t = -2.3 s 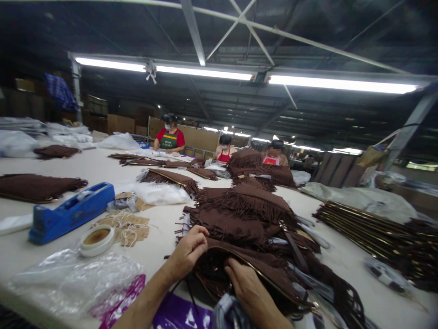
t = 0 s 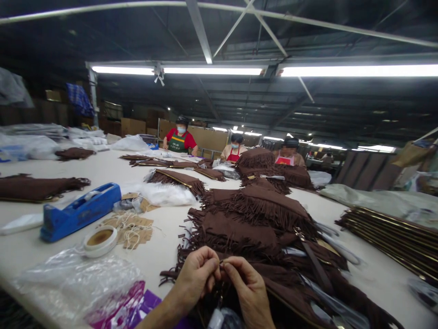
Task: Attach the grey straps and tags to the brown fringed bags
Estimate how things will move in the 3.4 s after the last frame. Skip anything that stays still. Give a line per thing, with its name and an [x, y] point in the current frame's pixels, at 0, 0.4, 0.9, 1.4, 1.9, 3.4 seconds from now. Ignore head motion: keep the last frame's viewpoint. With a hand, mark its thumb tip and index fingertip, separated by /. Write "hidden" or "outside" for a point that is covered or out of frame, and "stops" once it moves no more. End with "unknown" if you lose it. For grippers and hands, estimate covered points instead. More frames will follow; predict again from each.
brown fringed bag: [266, 294] [266, 294] [268, 293] [259, 292] [249, 304] [242, 298]
coiled grey strap: [224, 319] [224, 319] [222, 319] outside hidden hidden
left hand: [221, 259]/[216, 267] [222, 255]/[216, 266] [220, 259]/[217, 271] [224, 266]/[223, 276] [206, 280]/[217, 291] outside
right hand: [225, 265]/[222, 270] [224, 265]/[221, 267] [226, 267]/[222, 275] [231, 286]/[223, 284] unknown

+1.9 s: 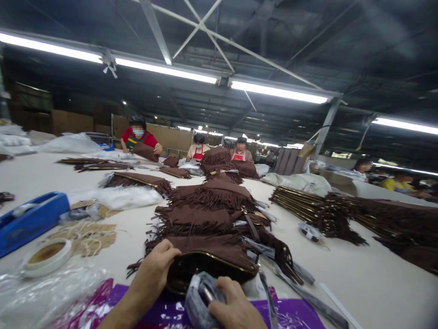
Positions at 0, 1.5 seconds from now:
left hand: [173, 255]/[182, 261] [230, 301]/[232, 298]

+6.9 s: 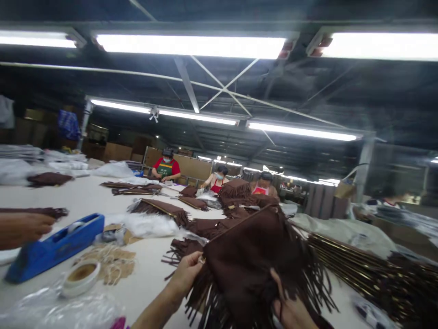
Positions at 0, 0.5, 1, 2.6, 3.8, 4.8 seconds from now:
brown fringed bag: [250, 265] [227, 321] outside hidden [218, 313] [218, 313]
left hand: [209, 261]/[209, 262] [200, 288]/[203, 304] [201, 300]/[204, 300] [106, 322]/[122, 296] [108, 319]/[124, 306] unknown
right hand: [258, 285]/[259, 274] [222, 266]/[225, 283] [201, 265]/[199, 264] unknown

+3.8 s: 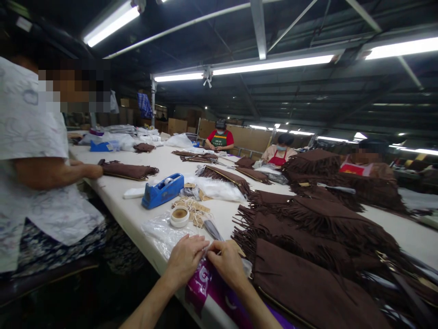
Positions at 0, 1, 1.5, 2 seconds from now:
brown fringed bag: [298, 285] [298, 285] [298, 285] [308, 285]

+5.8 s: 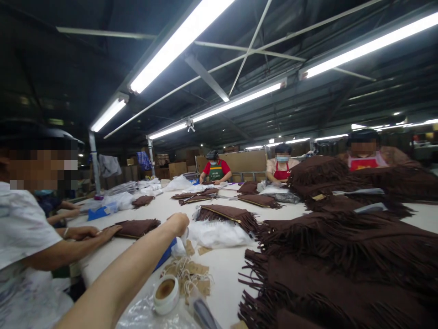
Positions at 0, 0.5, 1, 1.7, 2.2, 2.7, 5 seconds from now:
brown fringed bag: [322, 322] hidden hidden outside outside outside hidden
coiled grey strap: hidden [215, 241] outside outside outside outside hidden

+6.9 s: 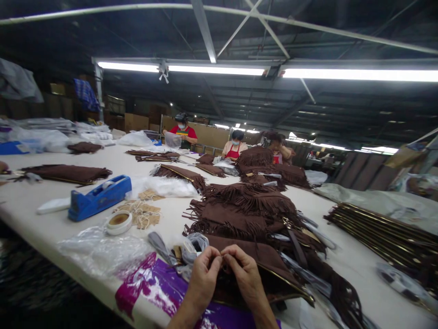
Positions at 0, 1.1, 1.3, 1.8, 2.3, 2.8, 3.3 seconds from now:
brown fringed bag: [253, 270] [256, 268] [257, 268] [256, 271] [254, 274] [243, 266] [243, 267]
coiled grey strap: [195, 248] [196, 247] [196, 247] [195, 247] [195, 243] [257, 302] hidden
left hand: [222, 258]/[219, 265] [224, 257]/[219, 266] [222, 258]/[219, 268] [223, 259]/[219, 268] [197, 284]/[206, 280] [215, 247]/[218, 255] [220, 273]/[223, 280]
right hand: [224, 254]/[222, 260] [226, 257]/[223, 264] [227, 257]/[223, 267] [226, 258]/[217, 262] [205, 241]/[200, 232] [262, 301]/[256, 301] [259, 273]/[256, 262]

